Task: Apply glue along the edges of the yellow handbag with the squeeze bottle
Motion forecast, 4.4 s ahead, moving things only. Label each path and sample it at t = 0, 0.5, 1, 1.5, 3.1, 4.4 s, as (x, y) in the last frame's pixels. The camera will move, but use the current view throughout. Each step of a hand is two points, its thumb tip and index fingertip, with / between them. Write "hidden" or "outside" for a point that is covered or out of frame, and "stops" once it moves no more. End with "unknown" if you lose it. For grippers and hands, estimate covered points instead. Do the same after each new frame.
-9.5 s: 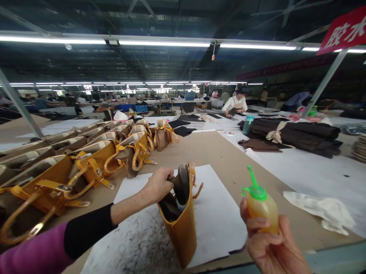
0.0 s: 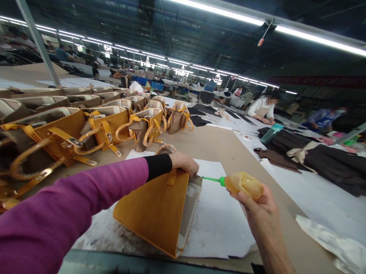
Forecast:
yellow handbag with round handles: (161, 207) (162, 204) (162, 201) (166, 194) (152, 195) (142, 196)
glue squeeze bottle with green nozzle: (243, 186) (240, 191) (245, 189) (239, 192) (218, 231) (223, 228)
right hand: (237, 190)/(245, 180) (238, 196)/(245, 186) (243, 193)/(247, 184) (236, 195)/(242, 186) (217, 236)/(220, 221) (224, 234)/(224, 220)

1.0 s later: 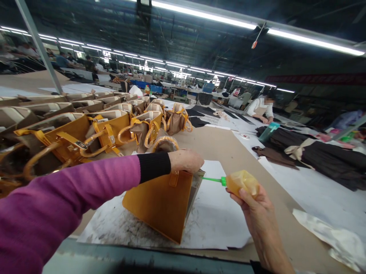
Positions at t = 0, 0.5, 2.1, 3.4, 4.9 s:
yellow handbag with round handles: (165, 198) (168, 191) (155, 190) (146, 190) (152, 206)
glue squeeze bottle with green nozzle: (241, 183) (235, 186) (217, 223) (222, 220) (212, 202)
left hand: (193, 168)/(193, 169) (193, 166)/(193, 166) (186, 198)/(186, 196) (170, 179)/(174, 174) (168, 205)/(174, 197)
right hand: (238, 186)/(243, 179) (233, 189)/(238, 181) (216, 227)/(220, 215) (222, 224)/(223, 213) (210, 204)/(216, 198)

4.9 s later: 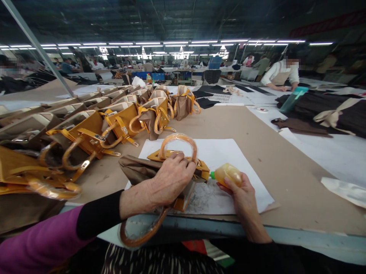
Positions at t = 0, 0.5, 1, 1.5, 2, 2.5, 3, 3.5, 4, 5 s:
glue squeeze bottle with green nozzle: (228, 176) (230, 179) (227, 183) (225, 193) (226, 204) (228, 204) (229, 207) (227, 214) (231, 199) (225, 182)
right hand: (226, 177)/(231, 172) (227, 180)/(232, 175) (225, 184)/(229, 178) (223, 194)/(225, 185) (226, 207)/(226, 196) (227, 203)/(227, 198) (229, 207)/(228, 202) (226, 214)/(227, 206) (227, 201)/(233, 195) (220, 183)/(228, 180)

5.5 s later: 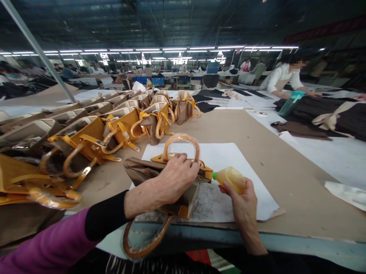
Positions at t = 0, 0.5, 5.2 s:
yellow handbag with round handles: (173, 184) (173, 185) (192, 188)
glue squeeze bottle with green nozzle: (230, 180) (233, 195) (253, 139)
left hand: (188, 180)/(192, 172) (189, 184)/(192, 174) (184, 170)/(174, 159)
right hand: (226, 180)/(235, 178) (230, 193)/(234, 193) (265, 138)/(240, 135)

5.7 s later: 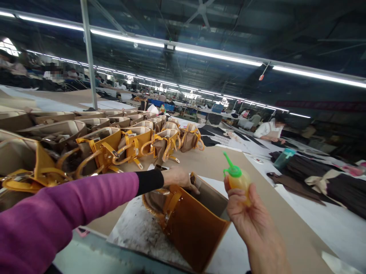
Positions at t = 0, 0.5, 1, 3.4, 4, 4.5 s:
yellow handbag with round handles: (192, 219) (191, 217) (189, 215) (168, 222) stops
glue squeeze bottle with green nozzle: (239, 186) (239, 184) (260, 193) (254, 213) (252, 213) (247, 221)
right hand: (245, 185)/(231, 175) (245, 182)/(232, 176) (271, 196)/(255, 185) (250, 214)/(254, 204) (247, 214)/(255, 203) (240, 226)/(246, 210)

